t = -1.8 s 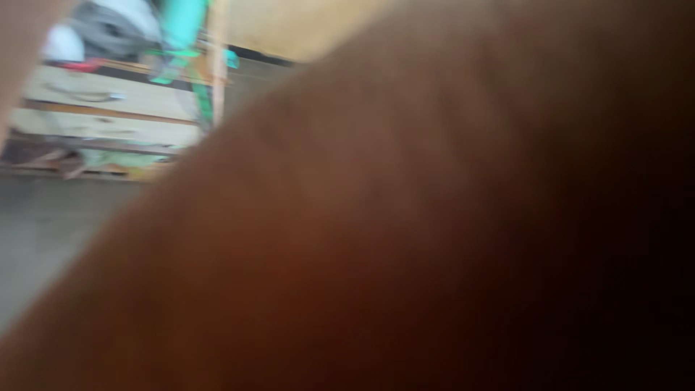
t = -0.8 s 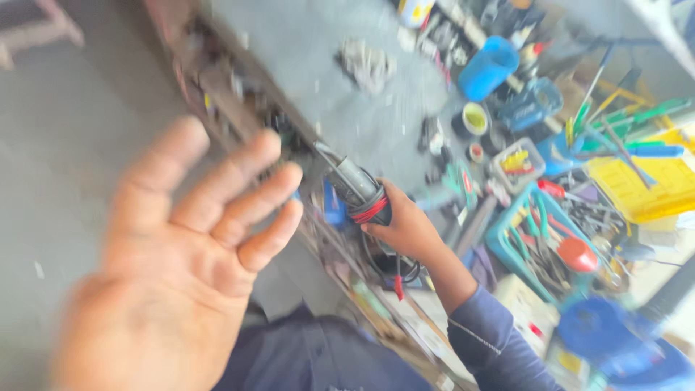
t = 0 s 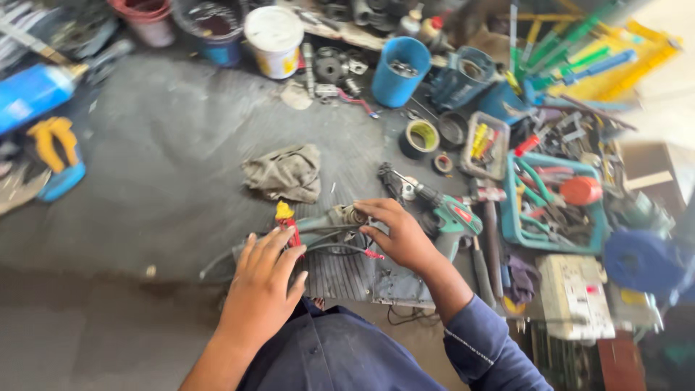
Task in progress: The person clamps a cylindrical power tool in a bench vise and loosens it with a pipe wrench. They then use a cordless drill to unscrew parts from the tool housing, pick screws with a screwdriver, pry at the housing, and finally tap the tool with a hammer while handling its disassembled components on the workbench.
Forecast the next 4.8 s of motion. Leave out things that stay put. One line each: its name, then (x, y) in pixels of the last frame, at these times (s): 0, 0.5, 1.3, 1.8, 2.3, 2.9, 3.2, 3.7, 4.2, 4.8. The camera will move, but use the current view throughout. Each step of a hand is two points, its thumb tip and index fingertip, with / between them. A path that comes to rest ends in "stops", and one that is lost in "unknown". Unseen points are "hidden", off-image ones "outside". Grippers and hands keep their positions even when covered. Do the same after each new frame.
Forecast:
blue corded angle grinder: (309, 228) (302, 232) (304, 236) (312, 234) (317, 241) (330, 233) (332, 235) (336, 237) (338, 242) (317, 241)
coiled red cable with yellow plug: (290, 230) (280, 222) (286, 224) (293, 215) (296, 212) (145, 215) (145, 215) (137, 197) (130, 217) (130, 217)
green cordless drill: (454, 215) (454, 215) (454, 215) (454, 215) (454, 215) (454, 215) (454, 215) (454, 215) (454, 215) (469, 230)
left hand: (301, 277)/(298, 249) (292, 263)/(308, 257) (294, 265)/(310, 258) (304, 264)/(315, 254) (337, 266)/(329, 215) (141, 163)/(163, 130) (264, 224)/(257, 185) (176, 227)/(169, 182) (367, 276)/(386, 222) (344, 272)/(366, 223)
right hand: (365, 231)/(359, 206) (348, 230)/(361, 222) (349, 243)/(372, 235) (351, 241)/(375, 238) (348, 269)/(338, 206) (379, 266)/(385, 223) (376, 261)/(390, 221) (395, 259)/(395, 236) unknown

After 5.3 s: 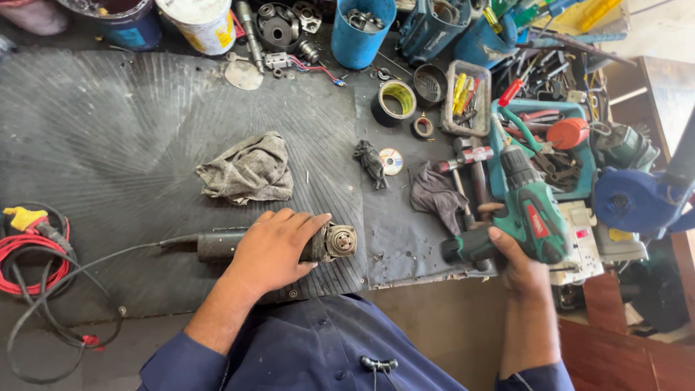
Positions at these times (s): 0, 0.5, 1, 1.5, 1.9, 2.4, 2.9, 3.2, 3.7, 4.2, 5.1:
blue corded angle grinder: (274, 244) (267, 240) (257, 236) (257, 232) (261, 233) (267, 235) (277, 237) (278, 238) (272, 232) (272, 229) (289, 242)
green cordless drill: (532, 217) (425, 300) (410, 299) (395, 284) (387, 285) (438, 285) (466, 257) (457, 256) (449, 254) (434, 250) (432, 237)
left hand: (312, 268)/(326, 214) (336, 263)/(332, 198) (330, 260)/(327, 196) (328, 259)/(333, 198) (325, 254)/(326, 229) (330, 250)/(325, 242) (339, 255)/(335, 247) (343, 258)/(339, 250) (332, 219)/(341, 194) (343, 239)/(354, 193) (358, 232)/(367, 228)
right hand: (489, 233)/(500, 200) (422, 325)/(411, 274) (407, 327)/(393, 270) (391, 314)/(366, 253) (378, 309)/(355, 246) (428, 320)/(398, 256) (455, 288)/(438, 240) (447, 289)/(427, 248) (440, 285)/(422, 235) (429, 275)/(404, 216) (436, 266)/(402, 212)

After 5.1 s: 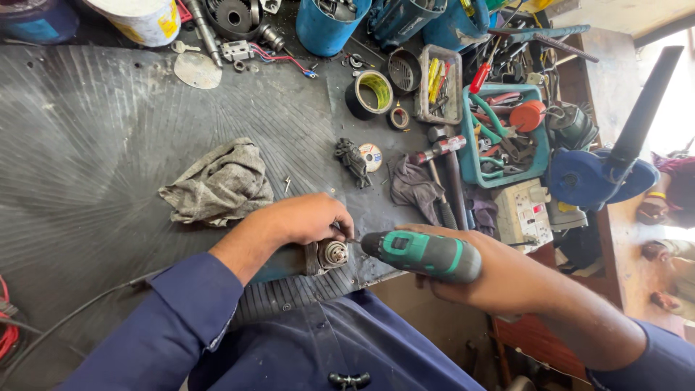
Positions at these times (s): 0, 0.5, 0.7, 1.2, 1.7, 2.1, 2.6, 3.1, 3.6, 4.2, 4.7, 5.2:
green cordless drill: (424, 253) (465, 282) (455, 286) (440, 291) (422, 292) (431, 291) (493, 276) (406, 253) (398, 256) (389, 252) (433, 260) (393, 239)
left hand: (341, 240)/(349, 234) (317, 202)/(322, 187) (355, 270)/(354, 220) (353, 273)/(360, 219) (342, 267)/(365, 218) (351, 268)/(351, 253) (344, 236)/(343, 221) (328, 249)/(331, 238) (328, 250)/(327, 238) (316, 253)/(321, 229) (328, 244)/(323, 240) (316, 243)/(306, 228)
right hand: (435, 289)/(395, 233) (467, 321)/(436, 263) (458, 327)/(426, 270) (443, 330)/(412, 269) (425, 323)/(391, 262) (438, 322)/(400, 264) (484, 314)/(454, 254) (415, 293)/(380, 255) (409, 294)/(371, 241) (399, 288)/(357, 235) (439, 296)/(397, 236) (405, 260)/(386, 235)

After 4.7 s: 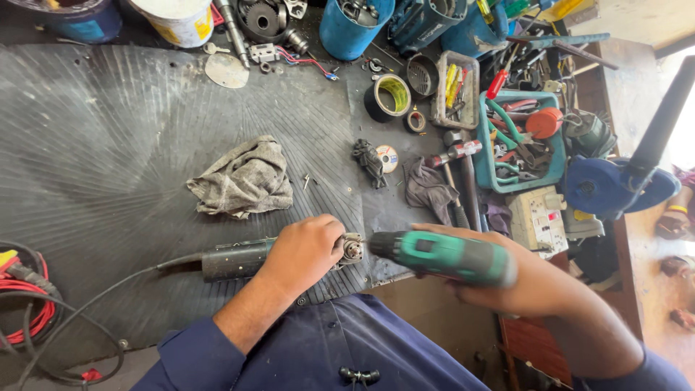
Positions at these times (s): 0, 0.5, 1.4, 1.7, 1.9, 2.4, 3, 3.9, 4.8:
green cordless drill: (445, 256) (398, 236) (404, 240) stops
metal spindle and gear assembly: hidden (353, 249) (350, 276) (341, 298) (339, 305) (344, 301) (345, 309) (357, 256) (352, 252)
left hand: (341, 240)/(336, 236) (330, 238)/(321, 223) (367, 301)/(354, 255) (355, 323)/(347, 274) (354, 328)/(346, 279) (359, 327)/(353, 274) (361, 332)/(357, 282) (365, 277)/(364, 237) (360, 271)/(356, 232)
right hand: (450, 292)/(411, 232) (416, 258)/(398, 233) (369, 289)/(362, 262) (362, 311)/(355, 286) (360, 318)/(352, 294) (365, 314)/(358, 287) (364, 315)/(357, 300) (378, 273)/(377, 250) (366, 267)/(362, 243)

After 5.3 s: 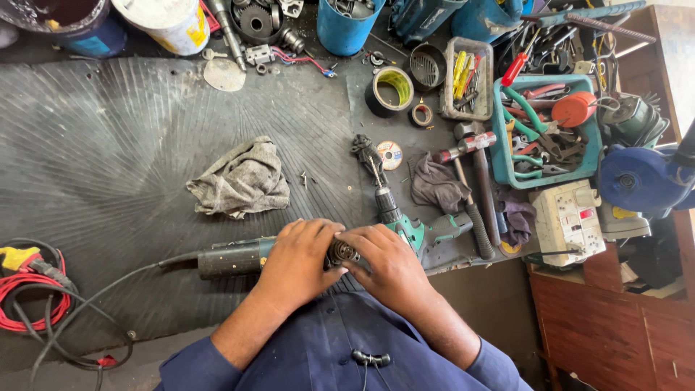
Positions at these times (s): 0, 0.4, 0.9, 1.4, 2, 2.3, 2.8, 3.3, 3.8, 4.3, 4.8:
blue corded angle grinder: (277, 255) (278, 255) (283, 251) (279, 261) (279, 261) (279, 261) (279, 261) (278, 258) (289, 281) (295, 281) (295, 277)
green cordless drill: (404, 229) (404, 229) (404, 229) (404, 229) (404, 229) (404, 229) (404, 229) (404, 229) (404, 229) (406, 237) (310, 291)
metal spindle and gear assembly: (342, 251) (344, 251) (341, 197) stops
crumpled grey rag: (240, 180) (240, 180) (240, 180) (240, 161) (316, 270) (254, 330) (193, 319) (116, 206) stops
left hand: (340, 272)/(339, 229) (342, 278)/(340, 219) (290, 264)/(272, 223) (235, 184)/(241, 162) (331, 330)/(318, 287) (254, 362)/(226, 341) (170, 326)/(138, 307) (235, 308)/(225, 257) (242, 312)/(231, 267) (242, 313)/(235, 281) (295, 362)/(283, 293)
right hand: (348, 266)/(341, 236) (349, 264)/(345, 237) (360, 171)/(358, 156) (374, 219)/(370, 199) (324, 272)/(319, 245) (298, 300)/(221, 326) outside/(206, 377) (258, 314)/(257, 252) (288, 299)/(266, 267) (392, 266)/(414, 215) (322, 359)/(337, 274)

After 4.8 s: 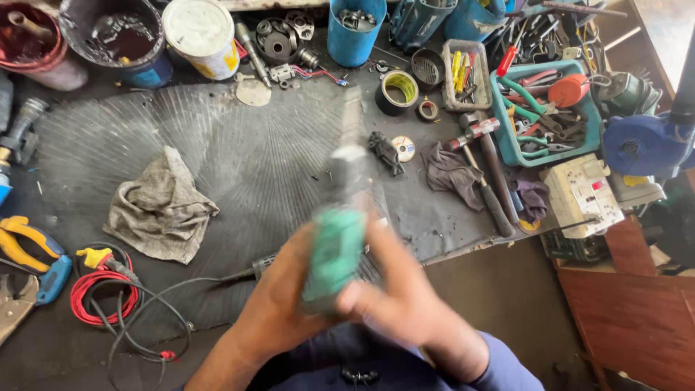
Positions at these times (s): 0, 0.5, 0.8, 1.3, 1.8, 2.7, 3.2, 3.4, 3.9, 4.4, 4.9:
green cordless drill: (337, 244) (203, 335) (217, 327) (232, 316) (252, 308) (263, 291) (211, 248) (240, 206) stops
small yellow screwdriver: hidden hidden hidden hidden hidden hidden hidden hidden (484, 56) (489, 47) (285, 268)
left hand: (330, 299)/(315, 234) (204, 367)/(178, 341) (216, 358)/(197, 330) (228, 350)/(214, 304) (234, 349)/(262, 261) (253, 313)/(277, 248) (192, 284)/(207, 213) (208, 236)/(239, 186) (222, 232)/(233, 189) (249, 268)/(254, 249) (286, 281)/(273, 259)
right hand: (354, 284)/(359, 215) (286, 276)/(301, 212) (284, 268)/(301, 212) (289, 267)/(299, 215) (289, 262)/(299, 214) (300, 265)/(300, 250) (299, 227)/(302, 218) (320, 206)/(319, 192) (471, 54)/(479, 43) (470, 47)/(489, 21) (330, 281)/(320, 256)

